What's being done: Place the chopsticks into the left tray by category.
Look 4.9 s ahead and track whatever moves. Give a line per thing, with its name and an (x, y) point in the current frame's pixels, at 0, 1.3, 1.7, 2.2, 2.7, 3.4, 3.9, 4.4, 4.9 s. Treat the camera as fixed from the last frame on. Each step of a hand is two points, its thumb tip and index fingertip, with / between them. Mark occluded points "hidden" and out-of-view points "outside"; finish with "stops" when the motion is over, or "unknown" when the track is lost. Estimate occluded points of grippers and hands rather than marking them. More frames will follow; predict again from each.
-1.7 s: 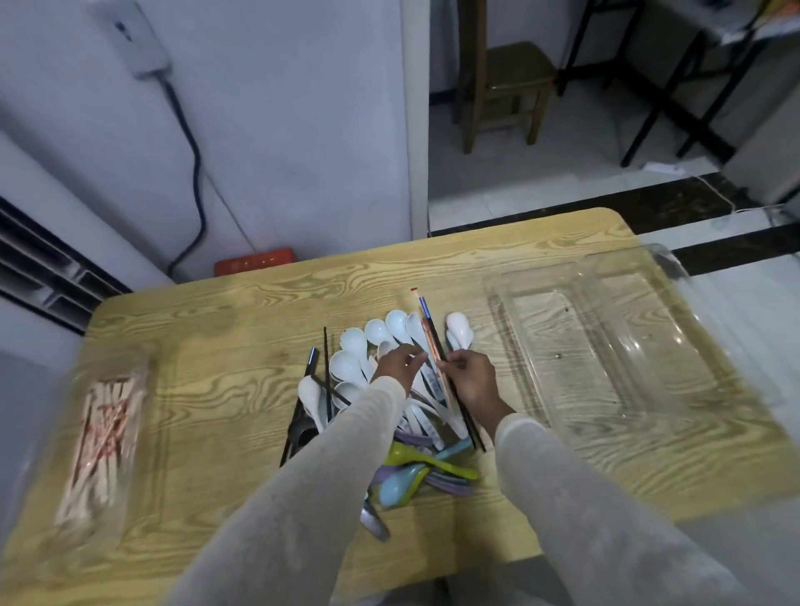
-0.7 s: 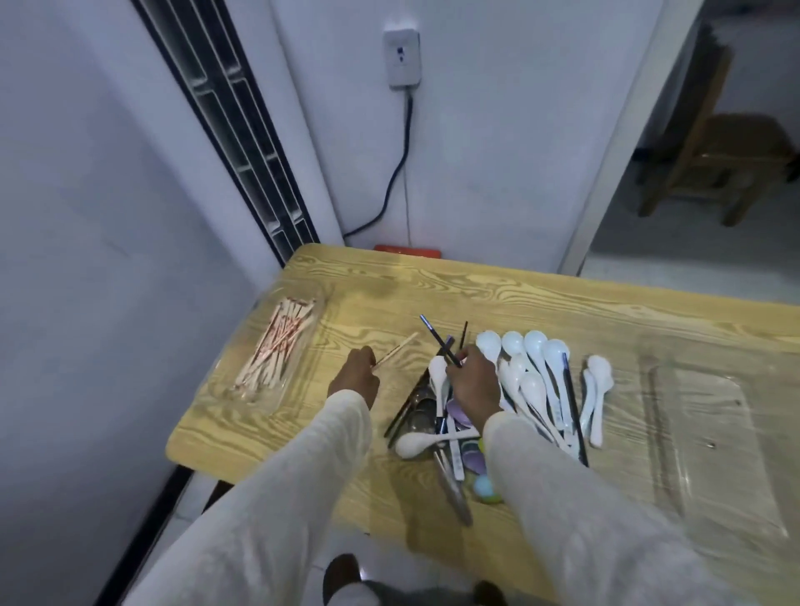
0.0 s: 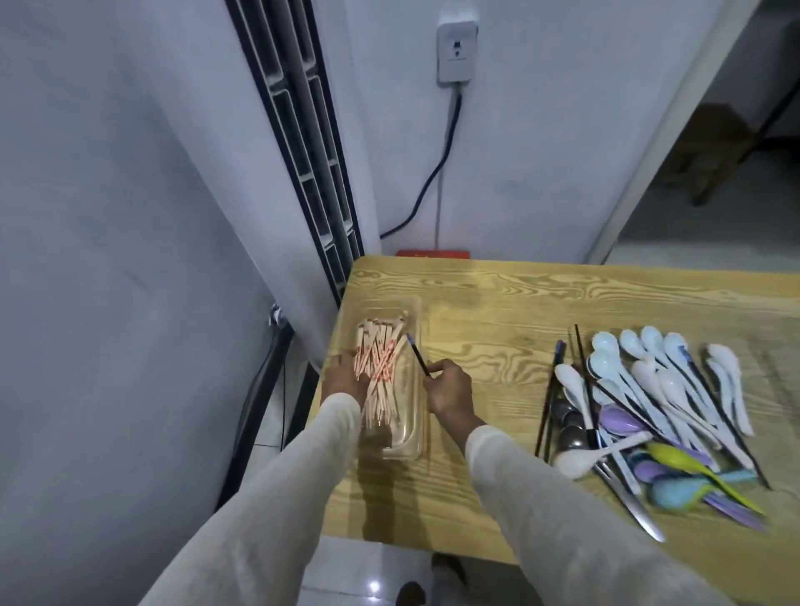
black chopstick with blue tip: (422, 362) (399, 399) stops
black chopstick with blue tip: (550, 394) (550, 394) (550, 394) (551, 375) (511, 363) (526, 345) (499, 326) (397, 352) (399, 373)
plain black chopstick: (584, 375) (584, 375) (584, 375) (584, 375) (588, 353) (597, 348) (559, 325) (450, 342) (393, 364)
left hand: (361, 372)/(353, 352) (542, 397)/(536, 375) (548, 397)/(532, 402) (552, 411)/(531, 401) (500, 394)/(489, 390) (506, 362)/(502, 366) (482, 351)/(478, 354) (388, 374)/(377, 372) (352, 357)/(355, 337)
right hand: (428, 379)/(426, 373) (610, 376)/(602, 363) (616, 390)/(605, 366) (612, 385)/(600, 367) (597, 380)/(588, 376) (606, 377)/(607, 377) (575, 356)/(576, 358) (464, 369)/(465, 363) (415, 358)/(417, 348)

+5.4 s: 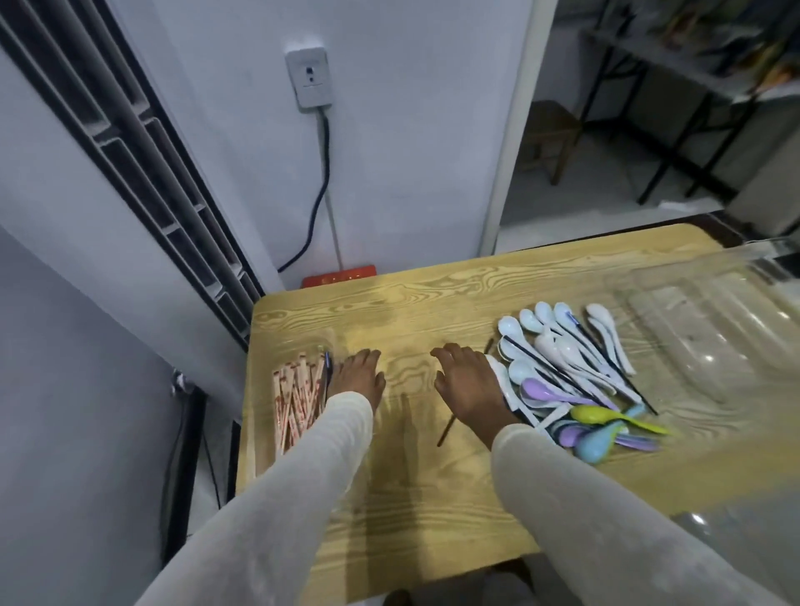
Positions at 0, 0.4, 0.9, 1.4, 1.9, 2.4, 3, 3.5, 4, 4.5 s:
dark brown chopstick: (451, 422) (451, 422) (470, 378) (453, 363) (437, 345) (321, 366) (317, 425) hidden hidden hidden
dark brown chopstick: (544, 365) (544, 365) (544, 365) (540, 355) (490, 311) (400, 336) (320, 404) hidden hidden hidden
left hand: (379, 367)/(375, 343) (455, 385)/(444, 365) (454, 396)/(446, 392) (441, 390)/(436, 387) (427, 367)/(419, 369) (308, 411)/(303, 406) (283, 401)/(283, 376) (335, 370)/(335, 345) (477, 344)/(469, 324) (529, 357)/(519, 341)
right hand: (440, 374)/(434, 351) (540, 370)/(529, 349) (571, 391)/(563, 373) (565, 388)/(568, 384) (511, 330)/(509, 327) (421, 352)/(419, 349) (326, 386)/(331, 383) (399, 359)/(394, 334) (549, 348)/(540, 330) (612, 377)/(616, 354)

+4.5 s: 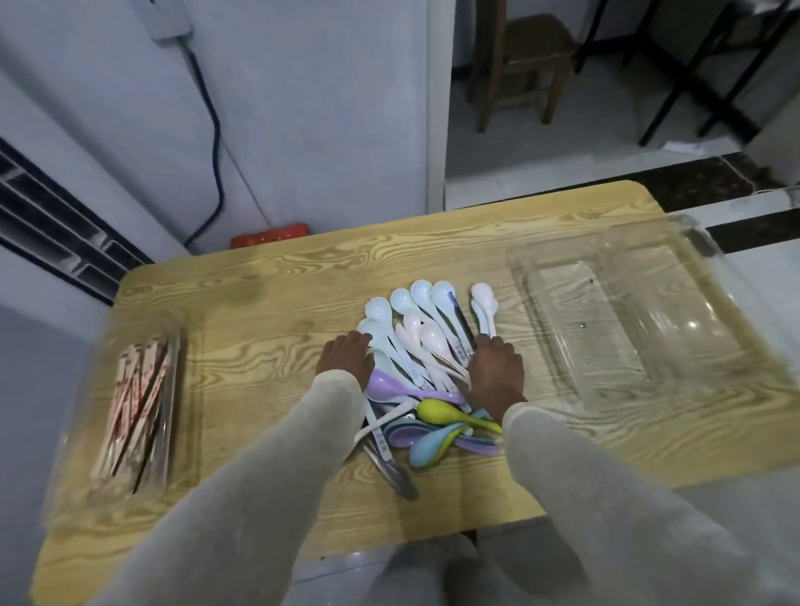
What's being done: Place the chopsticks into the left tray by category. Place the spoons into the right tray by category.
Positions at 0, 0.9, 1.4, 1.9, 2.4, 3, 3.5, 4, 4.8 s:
black chopstick with blue tip: (468, 332) (458, 321) (280, 342) (125, 382) hidden hidden hidden hidden hidden
pale blue soup spoon: (452, 315) (452, 315) (452, 315) (452, 315) (452, 315) (452, 315) (452, 315) (457, 303) (485, 272)
left hand: (368, 350)/(368, 330) (310, 358)/(308, 338) (212, 381)/(214, 354) (24, 404)/(34, 377) (121, 369)/(128, 342) (363, 392)/(365, 369) (419, 347)/(419, 325) (436, 320)/(438, 302) (449, 330)/(431, 314)
right hand: (469, 372)/(479, 346) (471, 340)/(476, 335) (296, 359)/(305, 360) (114, 390)/(130, 395) (181, 376)/(190, 359) (443, 392)/(442, 375) (481, 346)/(480, 335) (478, 330)/(479, 323) (514, 293)/(516, 289)

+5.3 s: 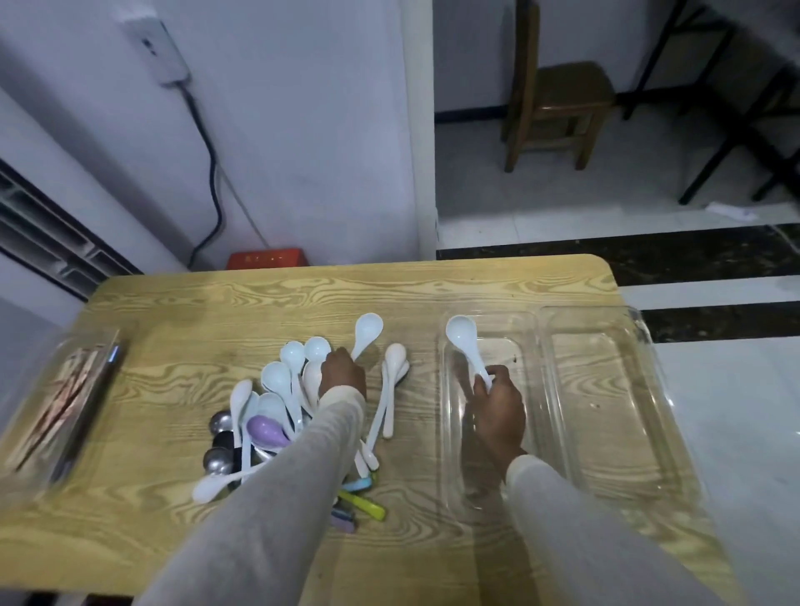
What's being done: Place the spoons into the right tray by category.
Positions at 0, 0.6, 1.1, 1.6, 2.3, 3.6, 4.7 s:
pale blue soup spoon: (469, 347) (464, 373) (464, 361) stops
pale blue soup spoon: (364, 337) (433, 341) (499, 369) (488, 383) stops
pale blue soup spoon: (318, 350) (318, 350) (318, 350) (318, 350) (328, 359) (382, 327) (508, 408)
pale blue soup spoon: (294, 360) (294, 360) (294, 360) (294, 360) (294, 360) (285, 355) (490, 364)
left hand: (348, 364)/(342, 361) (421, 373)/(420, 368) (443, 363)/(440, 354) (356, 372)/(356, 352) (251, 380)/(253, 362) (258, 385)/(247, 380) (475, 386)/(470, 372)
right hand: (479, 374)/(484, 375) (464, 364)/(461, 373) (498, 363)/(499, 375) (458, 361)/(453, 349) (330, 382)/(343, 385) (385, 351)/(391, 355) (538, 374)/(526, 354)

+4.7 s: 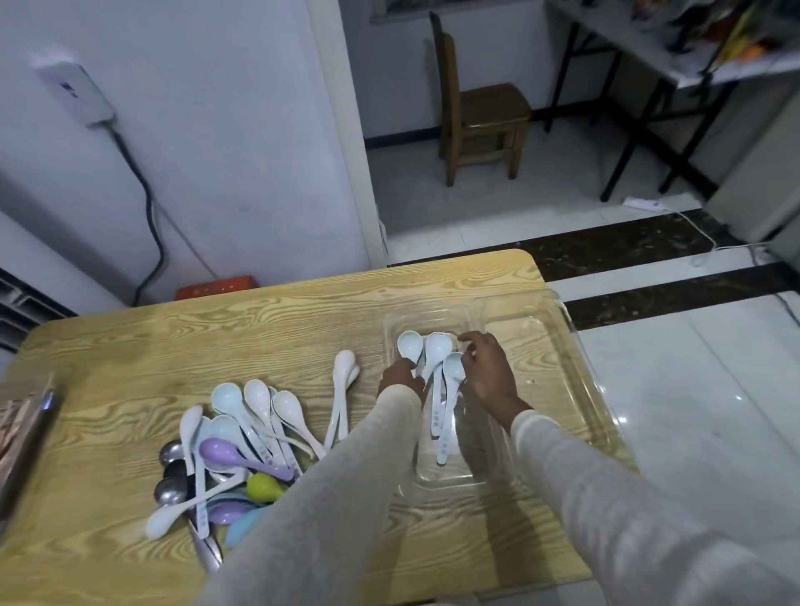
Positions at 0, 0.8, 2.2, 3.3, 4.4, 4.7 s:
pale blue soup spoon: (451, 394) (431, 406) stops
pale blue soup spoon: hidden hidden (261, 371) (337, 332) (458, 385) (458, 385)
pale blue soup spoon: (238, 411) (238, 411) (235, 405) (244, 354) (432, 360) (429, 363)
left hand: (416, 375)/(412, 365) (242, 425)/(235, 398) (236, 424)/(239, 412) (230, 385)/(223, 382) (393, 364)/(392, 340) (323, 382)/(317, 356)
right hand: (470, 356)/(459, 340) (318, 397)/(311, 379) (282, 389)/(288, 389) (352, 351)/(353, 343) (445, 354)/(434, 340) (372, 373)/(361, 353)

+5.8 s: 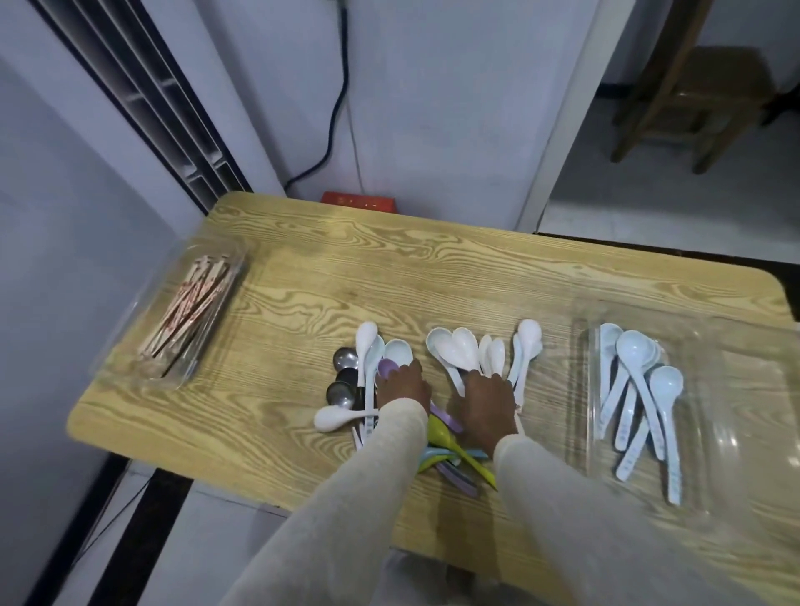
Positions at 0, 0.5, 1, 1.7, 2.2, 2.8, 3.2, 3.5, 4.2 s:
pale blue soup spoon: (446, 356) (440, 339) (473, 320) (579, 322) (667, 370) (638, 355) stops
pale blue soup spoon: (398, 354) (395, 356) (436, 331) (489, 320) (600, 325) (659, 364) stops
left hand: (415, 378)/(413, 368) (417, 384)/(411, 373) (438, 361)/(424, 349) (495, 355)/(488, 349) (600, 360)/(595, 353) (626, 380)/(625, 355) (490, 391)/(477, 352) (411, 384)/(404, 350) (364, 387)/(365, 363)
right hand: (465, 398)/(470, 389) (463, 372)/(468, 366) (497, 354)/(501, 349) (603, 368)/(615, 363) (676, 413)/(678, 409) (699, 404)/(683, 377) (562, 378)/(549, 360) (484, 392)/(473, 374) (422, 414)/(427, 409)

